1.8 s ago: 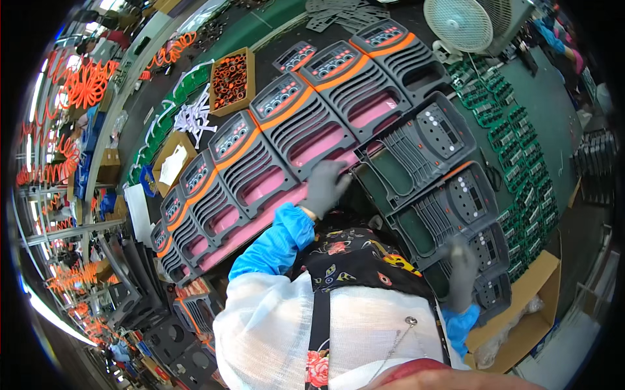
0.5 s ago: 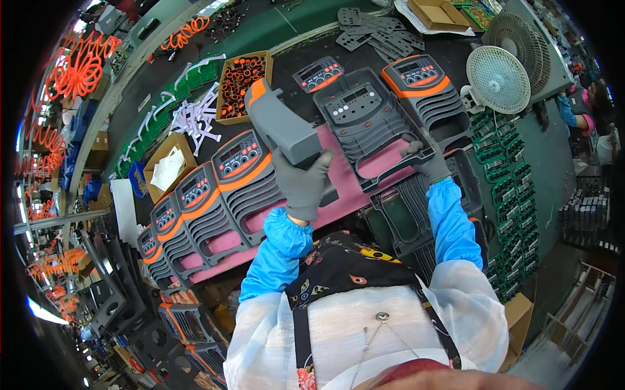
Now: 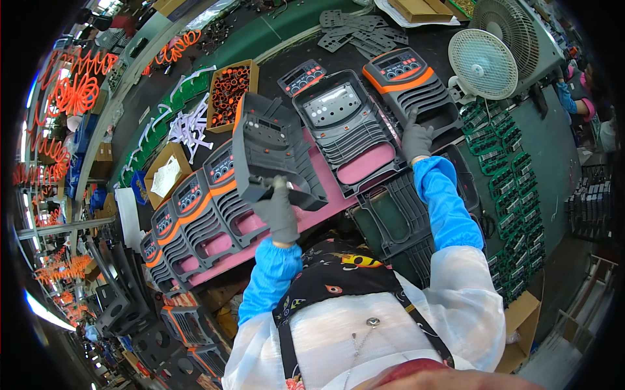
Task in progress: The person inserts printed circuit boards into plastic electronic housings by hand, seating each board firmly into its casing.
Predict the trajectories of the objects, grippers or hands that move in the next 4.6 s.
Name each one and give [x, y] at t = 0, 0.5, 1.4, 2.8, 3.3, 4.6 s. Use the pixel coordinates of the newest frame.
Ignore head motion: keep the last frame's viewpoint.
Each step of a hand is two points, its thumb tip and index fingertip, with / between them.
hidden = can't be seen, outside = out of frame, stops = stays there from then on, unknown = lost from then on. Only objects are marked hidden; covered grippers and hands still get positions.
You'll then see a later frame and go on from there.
gray and orange plastic housing: [412, 94] [403, 56] [415, 93] [353, 125] stops
gray and orange plastic housing: [275, 151] [284, 163] [302, 150] [249, 186] stops
gray and orange plastic housing: [234, 195] [234, 195] [234, 195] [249, 184] [250, 189] [230, 204]
gray and orange plastic housing: [201, 219] [201, 219] [201, 219] [215, 215] [179, 226] [215, 221]
gray and orange plastic housing: [175, 242] [175, 242] [175, 242] [175, 242] [175, 242] [164, 234]
left hand: [281, 179]/[263, 176] [304, 207]/[295, 204] [328, 194]/[333, 189] [248, 247]/[244, 236] [200, 242]/[190, 241] [182, 260]/[176, 260]
right hand: [410, 131]/[414, 109] [424, 73]/[425, 43] [440, 94]/[440, 81] [274, 234]/[264, 229] [271, 234]/[257, 228] [263, 247]/[259, 240]

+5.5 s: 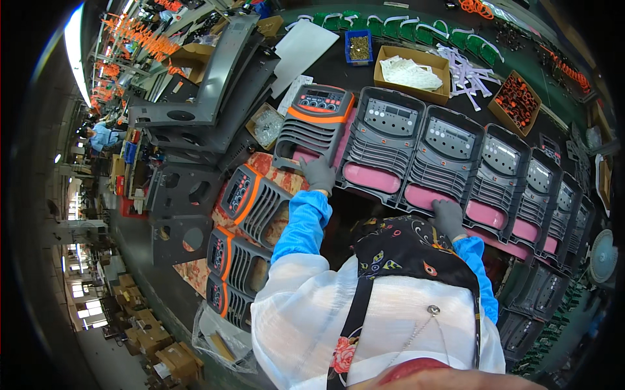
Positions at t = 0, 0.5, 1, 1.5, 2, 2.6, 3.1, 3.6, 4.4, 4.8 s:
gray and orange plastic housing: [314, 129] [313, 104] [333, 124] [322, 125] stops
gray and orange plastic housing: [259, 207] [259, 207] [259, 207] [259, 207] [264, 207] [245, 189] [272, 201] [279, 197] [281, 203] [281, 203]
gray and orange plastic housing: [240, 261] [240, 261] [240, 261] [240, 261] [246, 260] [226, 275] [256, 262] stops
gray and orange plastic housing: [230, 300] [230, 300] [230, 300] [230, 300] [230, 300] [230, 300] [230, 300] [239, 302] [256, 300] [264, 301]
left hand: [333, 167]/[323, 164] [270, 119]/[279, 127] [289, 156]/[293, 154] [293, 215]/[284, 209] [281, 269]/[273, 261] [245, 289]/[245, 289] [293, 280]/[297, 272] [280, 296]/[275, 302] [274, 337]/[273, 334] [289, 338]/[292, 331]
right hand: [430, 222]/[435, 207] [431, 221]/[436, 206] [434, 223]/[438, 207] [436, 212]/[438, 199] [310, 234]/[287, 227] [281, 197]/[273, 182] [318, 196]/[316, 188] [334, 188]/[329, 184] [348, 219]/[344, 217] [352, 231]/[355, 224]

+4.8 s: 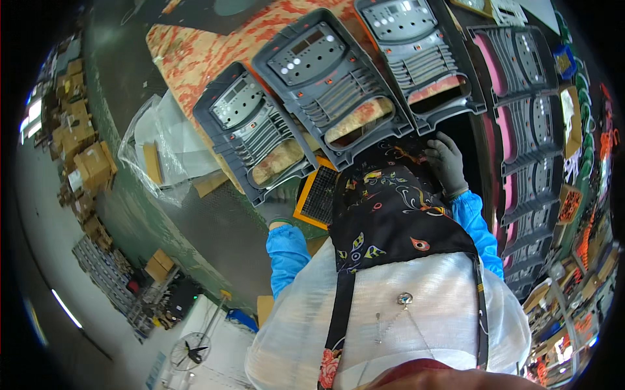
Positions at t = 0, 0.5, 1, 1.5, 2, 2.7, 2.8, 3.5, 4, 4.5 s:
gray and orange plastic housing: [254, 134] [243, 126] hidden hidden hidden hidden hidden hidden hidden hidden
green circuit board: hidden hidden hidden [379, 326] [379, 326] [367, 316] [368, 318] [379, 328] [372, 324] [367, 334]
left hand: [259, 194]/[266, 185] [320, 168]/[321, 169] [460, 196]/[458, 192] [497, 268]/[492, 263] [451, 312]/[449, 306] [400, 327]/[400, 323] [400, 327]/[400, 324] [388, 336]/[378, 336] [374, 341]/[369, 330] [381, 344]/[382, 337]
right hand: [438, 143]/[436, 134] [442, 209]/[443, 204] [451, 250]/[453, 244] [443, 274]/[442, 271] [380, 339]/[378, 338] [368, 328]/[366, 325] [369, 330]/[367, 327] [376, 332]/[378, 337] [362, 327]/[368, 332] [357, 338]/[360, 344]

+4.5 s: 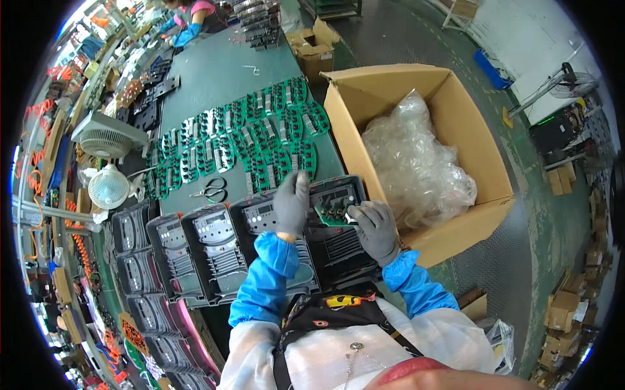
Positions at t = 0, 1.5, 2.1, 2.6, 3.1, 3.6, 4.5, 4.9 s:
gray and orange plastic housing: [342, 229] [352, 231] [346, 229] [332, 220] [329, 214] [330, 213] [334, 215] [336, 215]
green circuit board: [336, 214] [345, 224] [345, 210] [327, 199] [323, 190] [324, 184] [326, 184] [327, 189]
left hand: [306, 174]/[305, 175] [340, 250]/[312, 190] [323, 224]/[310, 197] [305, 214]/[294, 199] [303, 208]/[295, 190] [306, 198]/[299, 187] [307, 198]/[292, 195] [299, 199]/[296, 198]
right hand: [358, 220]/[352, 208] [364, 224]/[357, 209] [357, 230]/[363, 222] [343, 209]/[350, 200] [335, 200]/[342, 191] [333, 197]/[335, 185] stops

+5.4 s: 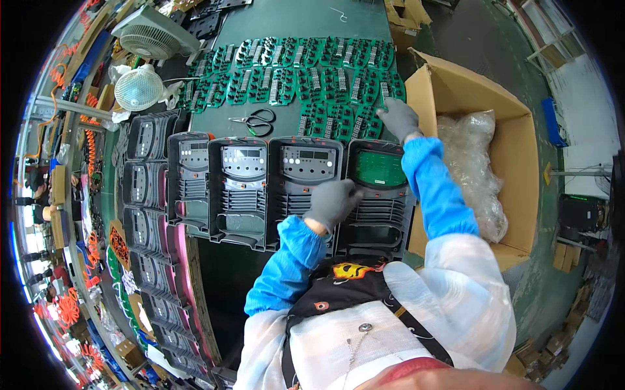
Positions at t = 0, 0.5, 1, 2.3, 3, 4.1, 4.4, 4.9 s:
gray and orange plastic housing: [305, 192] [305, 192] [305, 192] [301, 196] [292, 204] [299, 195] [304, 196] [308, 196]
green circuit board: [392, 90] [391, 88] [360, 181] [296, 190] [285, 188] [293, 169] [307, 162] [312, 162]
left hand: [361, 193]/[351, 194] [323, 232]/[321, 226] [332, 179]/[339, 161] [281, 152]/[283, 135] [279, 186]/[258, 151] [278, 165]/[277, 154] [288, 161]/[287, 145] [295, 162]/[277, 132]
right hand: [378, 110]/[388, 107] [381, 103]/[392, 100] [357, 157]/[356, 138] [319, 195]/[315, 178] [316, 185]/[320, 167] [310, 165]/[317, 145] [332, 152]/[334, 130] [339, 153]/[341, 135]

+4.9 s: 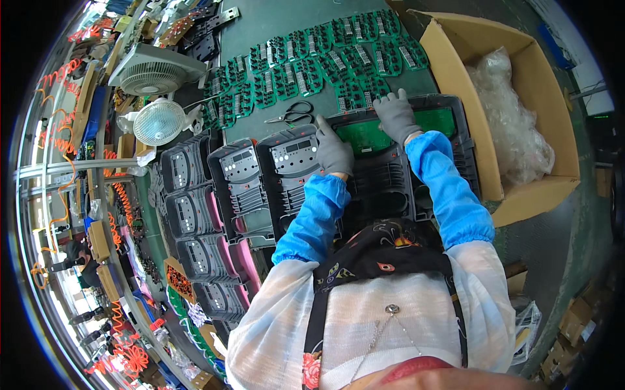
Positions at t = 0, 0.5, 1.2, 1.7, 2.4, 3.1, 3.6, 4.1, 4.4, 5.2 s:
gray and orange plastic housing: [292, 177] [292, 177] [292, 177] [292, 177] [292, 177] [295, 188] [282, 194] [294, 188] [295, 185] [293, 180]
green circuit board: [376, 91] [376, 91] [376, 92] [350, 142] [295, 189] [285, 180] [280, 185] [274, 175] [279, 167] [280, 159]
left hand: [344, 144]/[317, 119] [342, 145]/[325, 117] [329, 172]/[304, 153] [328, 148]/[325, 134] [254, 134]/[260, 133] [281, 138]/[282, 135] [263, 185]/[269, 142] [263, 175]/[267, 142] [261, 168]/[267, 142] [261, 161]/[265, 136]
right hand: [382, 124]/[379, 105] [382, 127]/[377, 110] [379, 80]/[382, 82] [349, 129]/[357, 119] [323, 186]/[310, 177] [310, 179]/[303, 167] [308, 183]/[300, 168] [296, 164]/[290, 149] [286, 184]/[289, 178] [283, 165]/[282, 162]

